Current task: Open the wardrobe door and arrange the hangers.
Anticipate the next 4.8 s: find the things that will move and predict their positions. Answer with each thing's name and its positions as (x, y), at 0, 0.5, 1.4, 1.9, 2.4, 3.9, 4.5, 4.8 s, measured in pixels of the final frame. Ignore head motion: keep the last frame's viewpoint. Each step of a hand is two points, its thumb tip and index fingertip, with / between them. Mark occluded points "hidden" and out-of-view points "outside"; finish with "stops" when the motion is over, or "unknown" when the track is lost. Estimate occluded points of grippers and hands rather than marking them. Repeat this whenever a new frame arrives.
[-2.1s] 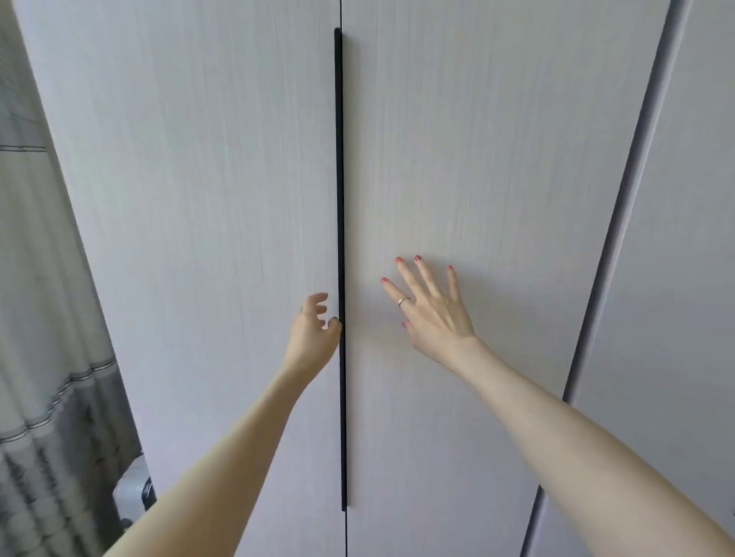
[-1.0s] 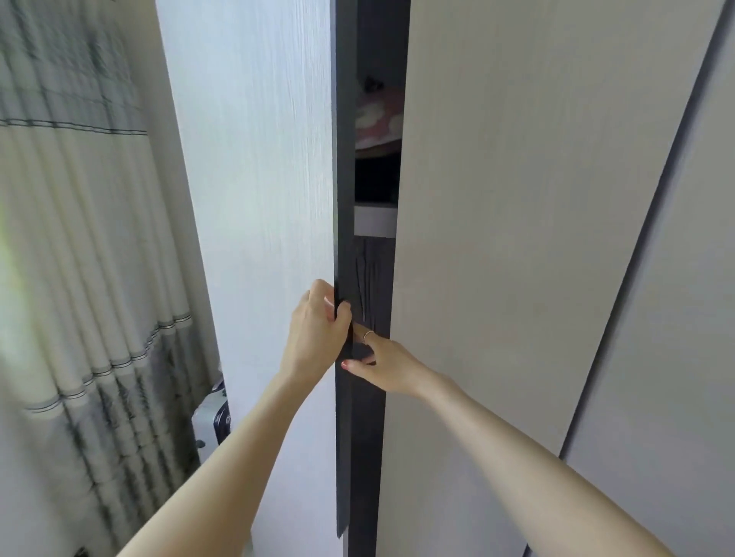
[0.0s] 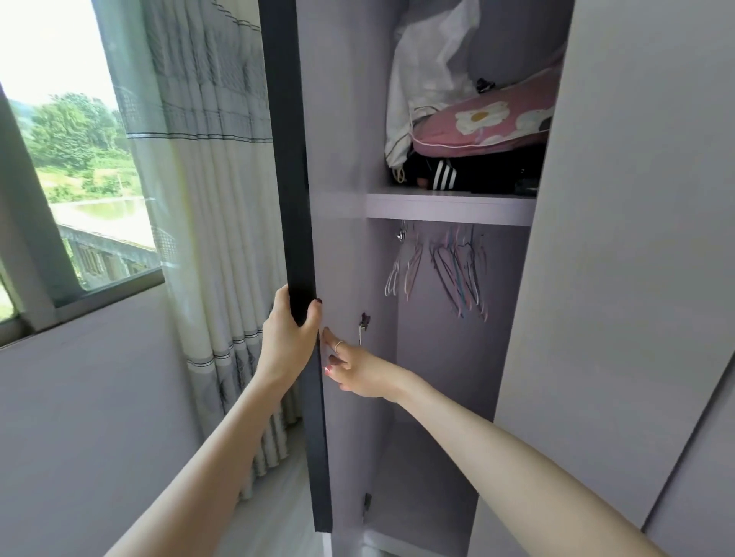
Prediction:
wardrobe door with long black handle: (327, 264) (290, 257) stops
plain wardrobe door without handle: (626, 276) (626, 276) (626, 276) (649, 235) (701, 289) outside stops
left hand: (315, 297)/(311, 293) (293, 308)/(305, 282) (531, 235)/(518, 231) (547, 247)/(545, 263) (626, 306)/(660, 314) outside (435, 296)/(440, 285) (406, 285)/(401, 272)
right hand: (321, 366)/(322, 323) (345, 351)/(342, 331) (576, 282)/(579, 234) (564, 284)/(593, 231) (602, 353)/(662, 304) outside (517, 305)/(521, 303) (490, 276)/(504, 271)

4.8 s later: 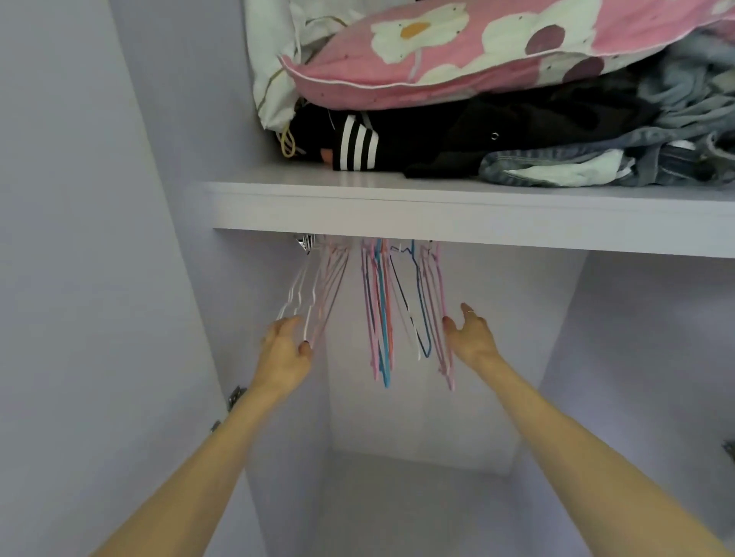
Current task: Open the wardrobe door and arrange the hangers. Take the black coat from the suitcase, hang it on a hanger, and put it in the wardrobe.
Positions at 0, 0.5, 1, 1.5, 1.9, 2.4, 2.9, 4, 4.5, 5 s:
bunch of colored hangers: (373, 304) (363, 308) (313, 304) (311, 301) (315, 295) stops
left hand: (303, 343)/(297, 317) (312, 313)/(292, 292) (298, 310)/(290, 302) (291, 315)/(284, 294) (318, 345)/(328, 325) outside unknown
right hand: (444, 315)/(465, 301) (400, 283)/(412, 262) (328, 275)/(324, 260) (317, 279)/(329, 260) (379, 357)/(376, 344) outside unknown

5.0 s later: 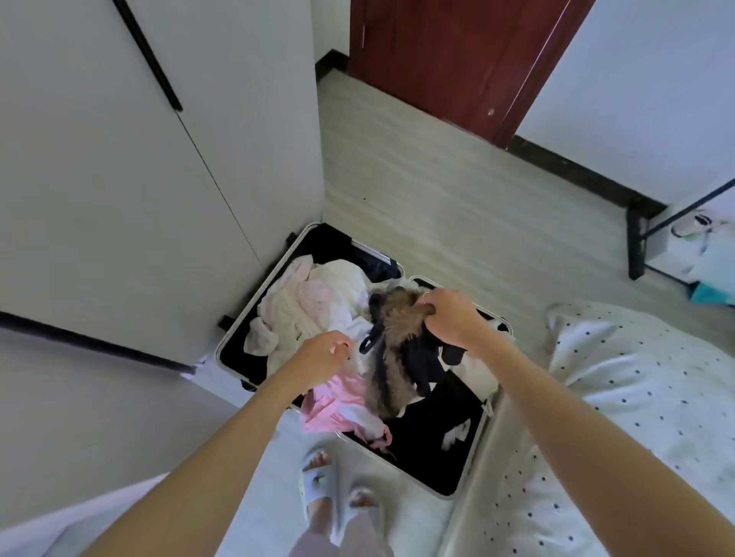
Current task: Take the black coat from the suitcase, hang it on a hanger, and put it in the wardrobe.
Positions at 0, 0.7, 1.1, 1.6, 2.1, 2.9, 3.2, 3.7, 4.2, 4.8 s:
black coat with fur trim: (402, 350) outside outside hidden hidden hidden hidden hidden hidden hidden
left hand: (342, 345)/(354, 347) (169, 554)/(212, 537) outside unknown
right hand: (434, 310)/(412, 308) outside outside unknown

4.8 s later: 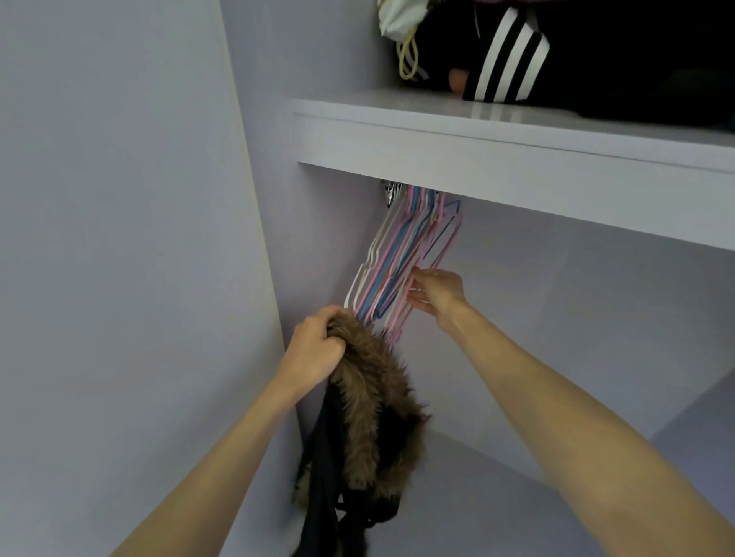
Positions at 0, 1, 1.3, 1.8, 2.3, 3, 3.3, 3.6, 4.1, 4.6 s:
pink hanger: (419, 276) (543, 308) (564, 338) (565, 391) (561, 467) (525, 461) (526, 449) (518, 393) (533, 368) (457, 400)
black coat with fur trim: (358, 436) (418, 488) (438, 500) (443, 501) (401, 495) (433, 491) (467, 477) (469, 487) (442, 475) (448, 468)
left hand: (331, 338)/(360, 321) (390, 375)/(403, 361) (406, 380)/(417, 373) (405, 387)/(418, 395) (382, 386)/(373, 388) (452, 399)/(456, 386) (500, 397)/(497, 384) (489, 372)/(483, 352) (524, 302)/(499, 342) (450, 347)/(437, 346)
right hand: (410, 271)/(414, 277) (553, 281)/(543, 283) (569, 331)/(566, 306) (611, 367)/(578, 384) (582, 428)/(603, 473) (520, 380)/(516, 436) (563, 361)/(548, 402) (575, 401)/(557, 435) (452, 410)/(456, 374) (598, 443)/(598, 443)

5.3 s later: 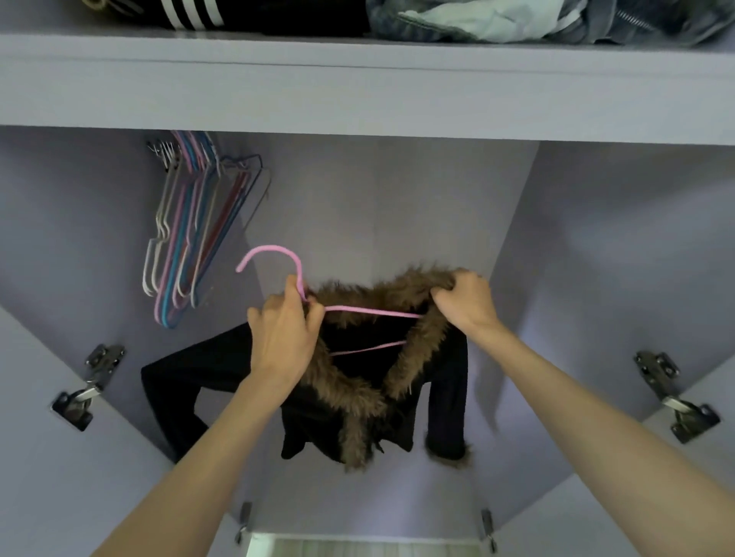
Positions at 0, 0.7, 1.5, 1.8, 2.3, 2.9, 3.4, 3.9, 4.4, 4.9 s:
pink hanger: (322, 327) (328, 334) (349, 315) (363, 312) (384, 308) (523, 255) (586, 183) (592, 213) (584, 203) (584, 203)
black coat with fur trim: (345, 373) (345, 386) (366, 386) (368, 390) (388, 380) (504, 376) (559, 298) (561, 315) stops
left hand: (307, 298)/(302, 290) (317, 297)/(316, 295) (310, 296)/(298, 292) (329, 289)/(328, 293) (349, 288)/(349, 299) (464, 221)/(499, 183) (453, 175)/(512, 91) (452, 182)/(510, 94) (475, 272)/(496, 207) outside
right hand: (438, 289)/(441, 299) (369, 312)/(378, 323) (410, 300)/(429, 307) (427, 302)/(453, 314) (505, 315)/(510, 306) (639, 301)/(636, 299) (619, 221)/(619, 219) (622, 269)/(624, 268) (658, 300)/(663, 296) outside

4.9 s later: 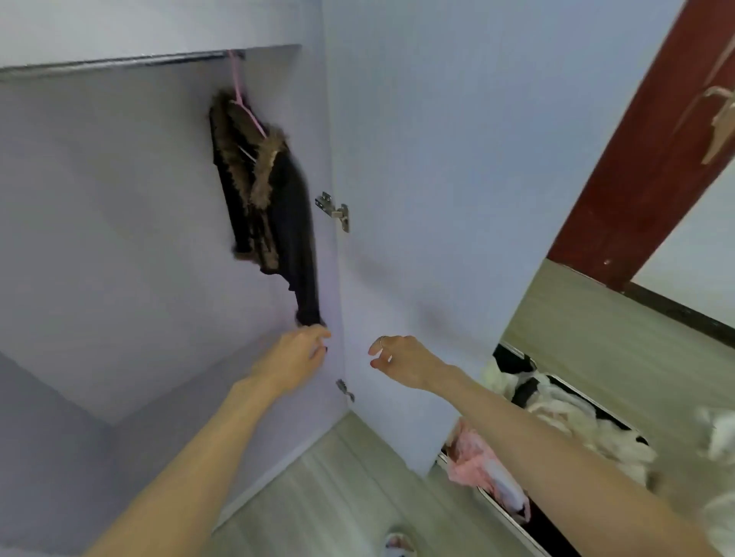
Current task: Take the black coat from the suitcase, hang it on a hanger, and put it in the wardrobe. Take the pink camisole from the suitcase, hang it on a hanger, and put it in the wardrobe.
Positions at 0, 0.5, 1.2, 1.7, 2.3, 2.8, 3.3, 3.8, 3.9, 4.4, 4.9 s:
pink camisole: (485, 469) (485, 469) (485, 469) (498, 476) (554, 412) (578, 439) (421, 495) (247, 491) (226, 480) (146, 373) (108, 403)
left hand: (320, 347)/(326, 335) (512, 431)/(510, 434) (501, 441)/(501, 436) (490, 453)/(495, 451) (557, 378)/(556, 371) (537, 395)/(534, 397) (352, 484)/(345, 477) (103, 497)/(134, 476) (87, 464)/(103, 462) outside outside
right hand: (373, 360)/(369, 355) (574, 439)/(567, 435) (558, 457)/(554, 457) (532, 472)/(530, 475) (571, 414)/(574, 409) (600, 395)/(592, 402) (419, 444)/(445, 457) (267, 398)/(283, 390) (233, 360)/(266, 365) (168, 284)/(192, 288) (100, 304)/(106, 300)

